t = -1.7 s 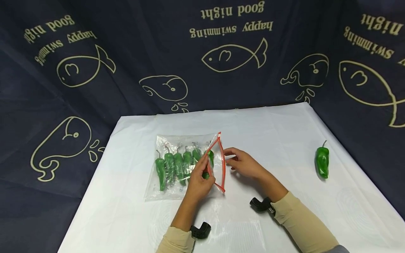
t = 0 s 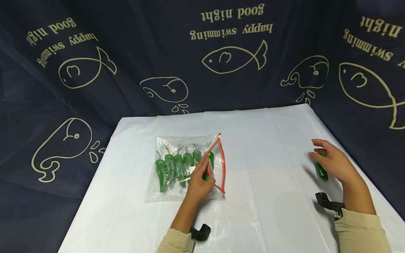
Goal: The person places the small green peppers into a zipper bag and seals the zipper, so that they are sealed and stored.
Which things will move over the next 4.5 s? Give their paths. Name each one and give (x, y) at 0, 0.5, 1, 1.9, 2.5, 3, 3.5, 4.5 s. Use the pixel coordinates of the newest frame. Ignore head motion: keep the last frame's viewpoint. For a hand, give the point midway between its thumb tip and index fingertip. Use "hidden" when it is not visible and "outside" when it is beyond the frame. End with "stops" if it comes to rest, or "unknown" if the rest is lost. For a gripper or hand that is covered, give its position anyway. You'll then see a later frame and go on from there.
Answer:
small green pepper: (321, 165) (323, 163) (322, 164) (320, 164) (304, 159) (284, 158) (259, 157) (223, 169)
right hand: (311, 147) (324, 150) (327, 154) (327, 153) (308, 148) (286, 148) (260, 147) (221, 160)

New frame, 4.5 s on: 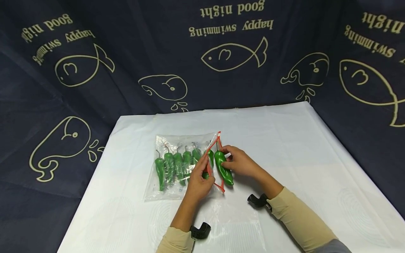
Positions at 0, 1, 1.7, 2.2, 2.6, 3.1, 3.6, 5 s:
small green pepper: (223, 167) (216, 165) stops
left hand: (210, 166) (210, 167) (211, 167) (215, 169) (217, 171) (217, 171) (216, 169) (214, 133)
right hand: (221, 158) (218, 156) (217, 157) (223, 150) (224, 140) (218, 136) (218, 137) (220, 140)

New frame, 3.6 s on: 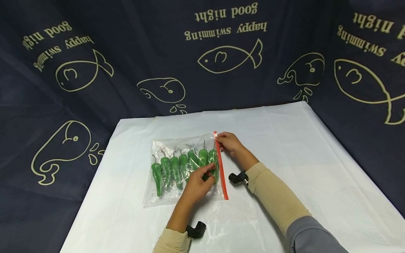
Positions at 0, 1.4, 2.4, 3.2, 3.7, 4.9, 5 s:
left hand: (214, 170) (212, 135) (214, 136) (217, 134) stops
right hand: (217, 138) (219, 141) (219, 140) (217, 138) (217, 139) (218, 148) (218, 148)

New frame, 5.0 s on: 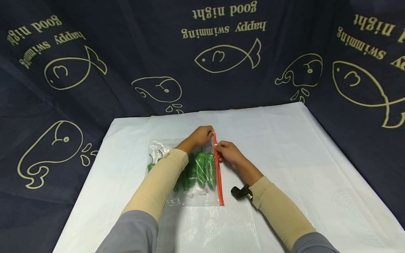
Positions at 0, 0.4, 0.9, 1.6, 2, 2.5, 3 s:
right hand: (215, 149) (216, 152) (216, 157) (217, 165) (218, 172) (220, 181) (222, 185)

